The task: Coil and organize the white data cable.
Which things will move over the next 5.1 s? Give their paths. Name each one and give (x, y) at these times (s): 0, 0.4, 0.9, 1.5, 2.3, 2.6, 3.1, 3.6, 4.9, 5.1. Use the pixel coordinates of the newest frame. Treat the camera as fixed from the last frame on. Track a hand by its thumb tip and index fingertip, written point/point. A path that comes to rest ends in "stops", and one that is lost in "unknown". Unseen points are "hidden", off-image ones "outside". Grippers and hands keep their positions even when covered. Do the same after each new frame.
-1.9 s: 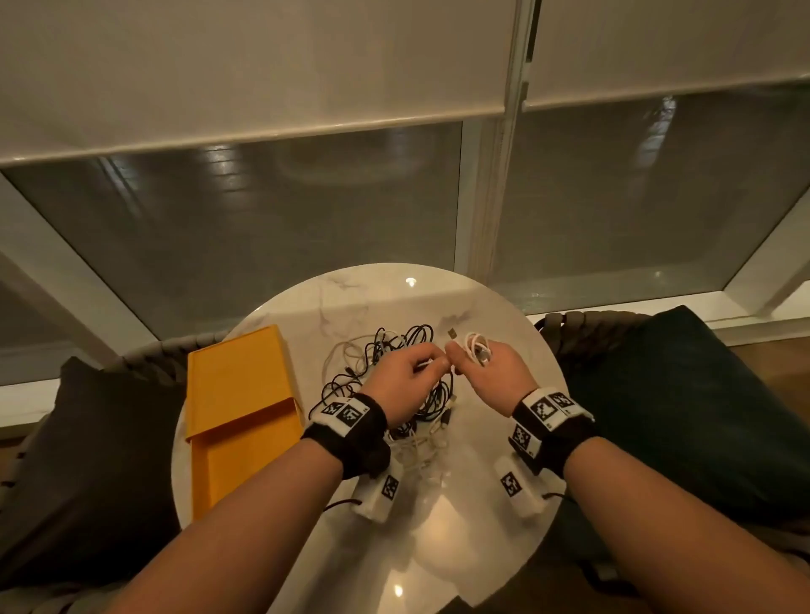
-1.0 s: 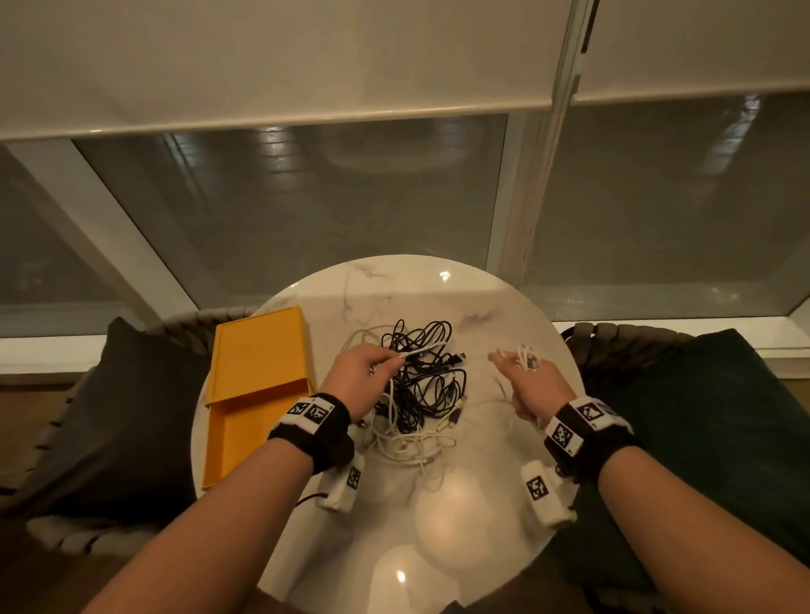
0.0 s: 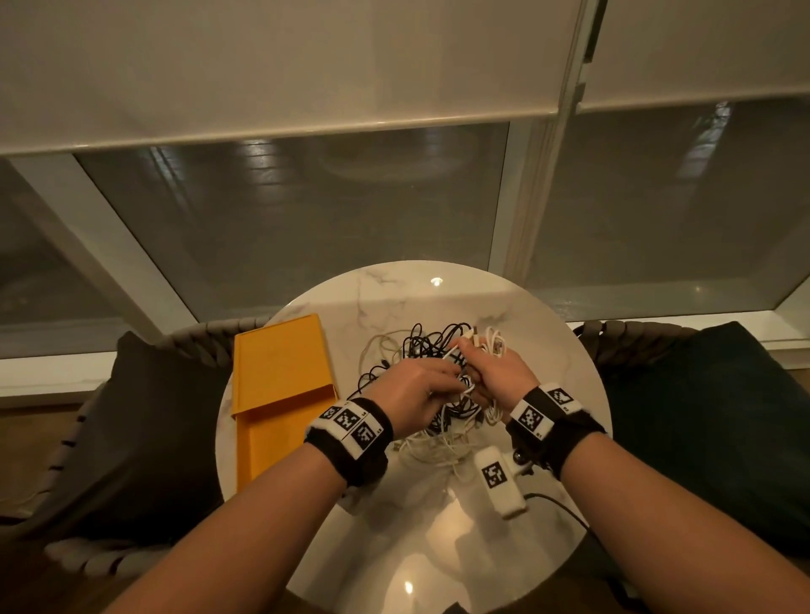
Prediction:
white data cable bundle: (486, 351) (504, 343) (525, 328) (518, 345) (564, 346) (566, 352) (579, 348) (580, 334) (513, 327) (507, 324)
left hand: (457, 392)/(473, 385) (460, 349)/(463, 365) (473, 356)/(473, 361) (485, 370)/(477, 389) (387, 354)/(397, 351) (391, 343)/(385, 307) (355, 329)/(364, 322) (369, 326)/(377, 328) (445, 310)/(463, 300) (476, 315)/(476, 297)
right hand: (462, 337)/(450, 348) (475, 324)/(465, 339) (500, 313)/(484, 337) (512, 295)/(497, 305) (580, 294)/(563, 316) (567, 302)/(555, 306) (589, 301)/(569, 315) (589, 282)/(568, 295) (479, 318)/(473, 318) (473, 322)/(466, 311)

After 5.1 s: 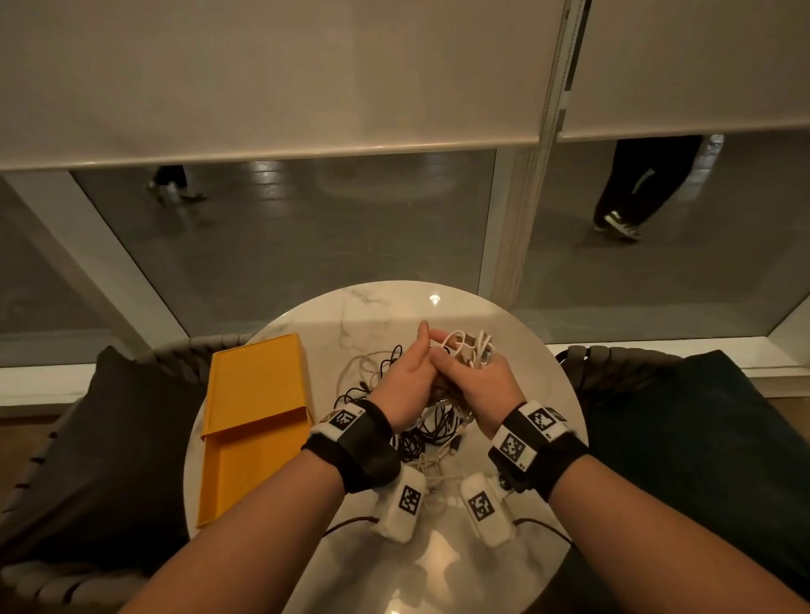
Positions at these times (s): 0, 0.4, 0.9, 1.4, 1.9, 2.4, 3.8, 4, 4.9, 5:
white data cable bundle: (471, 353) (490, 371) (488, 388) (455, 389) (453, 393) (452, 416) (458, 377) (454, 381) (486, 461) (486, 471)
left hand: (440, 344)/(443, 324) (447, 385)/(446, 345) (401, 397)/(420, 396) (404, 384)/(425, 364) (423, 376)/(425, 335) (449, 481)/(461, 343) (453, 388)/(444, 388) (449, 403)/(445, 404) (409, 505)/(411, 472) (407, 504)/(414, 483)
right hand: (435, 351)/(430, 339) (510, 307)/(495, 342) (499, 316)/(498, 360) (426, 366)/(422, 394) (420, 408)/(424, 402) (424, 399)/(415, 392) (442, 341)/(415, 358) (429, 350)/(411, 384) (456, 437)/(464, 461) (456, 445)/(455, 468)

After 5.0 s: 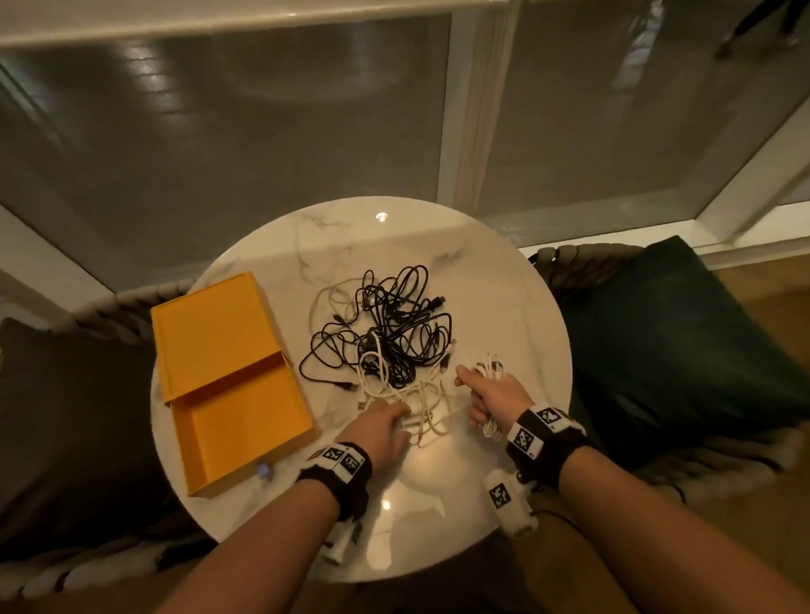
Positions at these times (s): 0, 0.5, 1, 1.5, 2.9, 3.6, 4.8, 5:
white data cable bundle: (489, 386) (487, 396) (504, 372) (477, 353) (486, 337) (525, 322) (553, 346) (540, 344)
left hand: (410, 429)/(412, 408) (429, 392)/(431, 395) (405, 388)/(402, 395) (404, 339)/(418, 327) (365, 333)/(387, 334) (365, 370)/(387, 337) (450, 388)/(455, 384) (444, 378)/(451, 350)
right hand: (455, 367)/(456, 389) (464, 371)/(454, 389) (482, 338)/(477, 358) (467, 373)/(473, 378) (470, 298)/(473, 303) (512, 284)/(510, 293) (527, 326)/(531, 338) (513, 328)/(518, 342)

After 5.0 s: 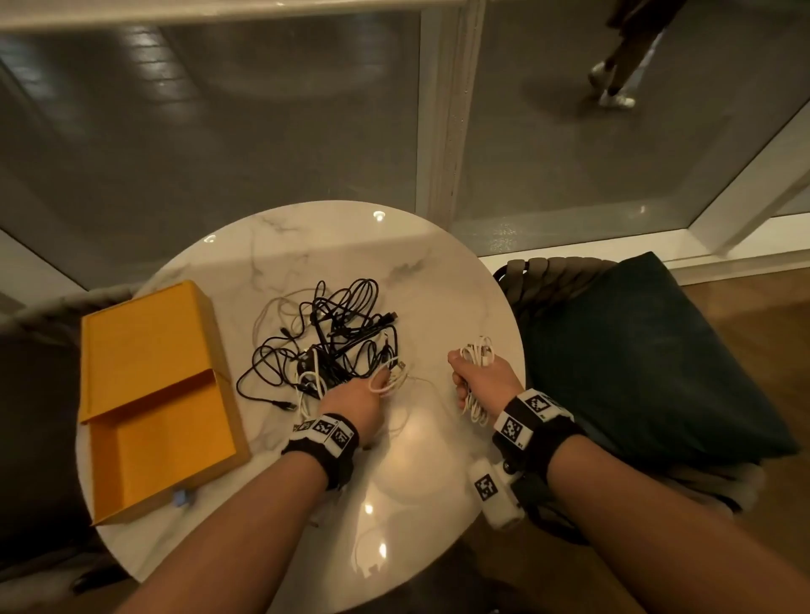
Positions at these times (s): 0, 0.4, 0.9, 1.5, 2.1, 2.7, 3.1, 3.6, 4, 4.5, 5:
white data cable bundle: (476, 373) (403, 356) (409, 337) (408, 339) (394, 307) (440, 291) (433, 297) (418, 322) (432, 330) (414, 300) (382, 287)
left hand: (379, 404)/(392, 372) (367, 361)/(375, 359) (338, 374)/(350, 380) (297, 319)/(299, 308) (359, 321)/(371, 312) (309, 346)/(305, 374) (163, 326)/(170, 358) (68, 274)/(164, 286) (180, 279)/(213, 290) (319, 288)/(331, 314) (352, 316)/(353, 305)
right hand: (449, 354)/(453, 370) (377, 354)/(382, 373) (381, 319)/(376, 339) (377, 323)/(382, 345) (352, 303)/(359, 322) (413, 244)/(406, 253) (429, 231)/(423, 262) (386, 296)/(393, 319) (399, 306)/(408, 325) (369, 282)/(376, 302) (343, 281)/(344, 298)

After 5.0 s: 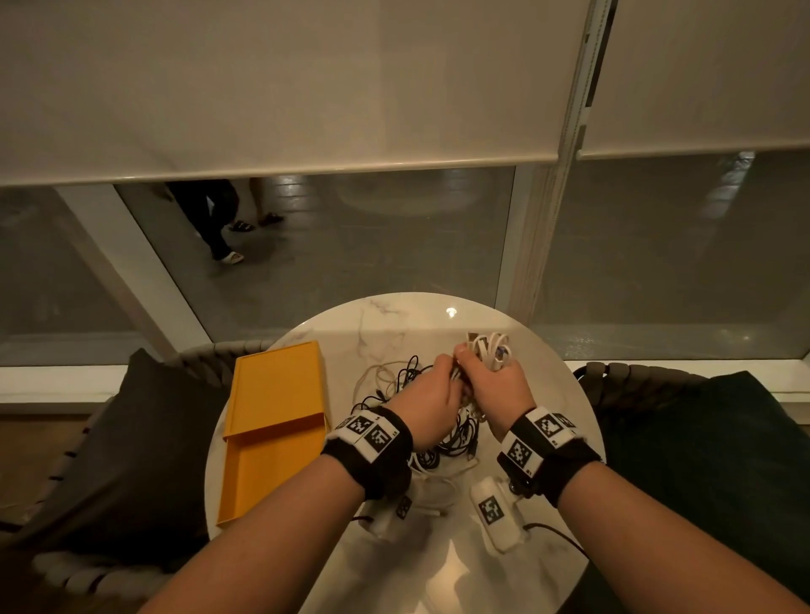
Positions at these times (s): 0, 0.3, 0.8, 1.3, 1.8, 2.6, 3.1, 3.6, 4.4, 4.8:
white data cable bundle: (487, 354) (498, 371) (498, 378) (479, 391) (495, 390) (468, 395) (464, 389) (488, 370) (454, 379) (490, 437)
left hand: (464, 373)/(463, 366) (443, 397)/(439, 414) (406, 399)/(417, 406) (442, 387)/(453, 368) (487, 395)/(483, 345) (477, 457)/(476, 344) (467, 435)/(481, 354) (468, 404)/(473, 406) (431, 423)/(438, 433) (390, 490)/(402, 484)
right hand: (458, 347)/(456, 361) (482, 328)/(481, 343) (485, 331)/(486, 357) (448, 376)/(444, 394) (459, 384)/(460, 388) (431, 399)/(428, 389) (428, 405)/(426, 399) (450, 351)/(452, 372) (409, 373)/(420, 392) (455, 429)/(466, 442)

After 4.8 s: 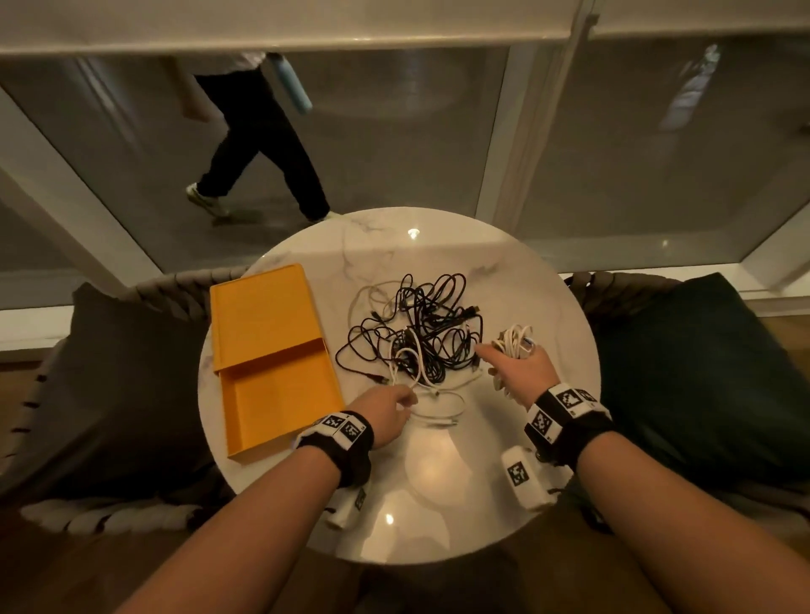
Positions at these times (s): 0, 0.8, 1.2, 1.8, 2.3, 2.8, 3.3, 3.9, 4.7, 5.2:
white data cable bundle: (511, 348) (523, 343) (500, 323) (566, 269) (563, 295) (513, 294) (513, 279) (551, 264) (507, 303) (518, 311)
left hand: (408, 407)/(417, 400) (427, 346)/(434, 355) (476, 344)/(482, 345) (409, 349)/(432, 321) (420, 344)/(406, 284) (452, 341)/(462, 309) (435, 363)/(419, 341) (421, 360)/(423, 362) (440, 288)/(457, 326) (457, 298)/(463, 310)
right hand: (476, 343)/(485, 355) (488, 338)/(497, 353) (470, 310)/(464, 327) (544, 236)/(548, 253) (527, 275)/(530, 295) (472, 297)/(479, 302) (475, 280)/(487, 273) (518, 251)/(536, 246) (476, 323)/(481, 314) (486, 324)/(491, 330)

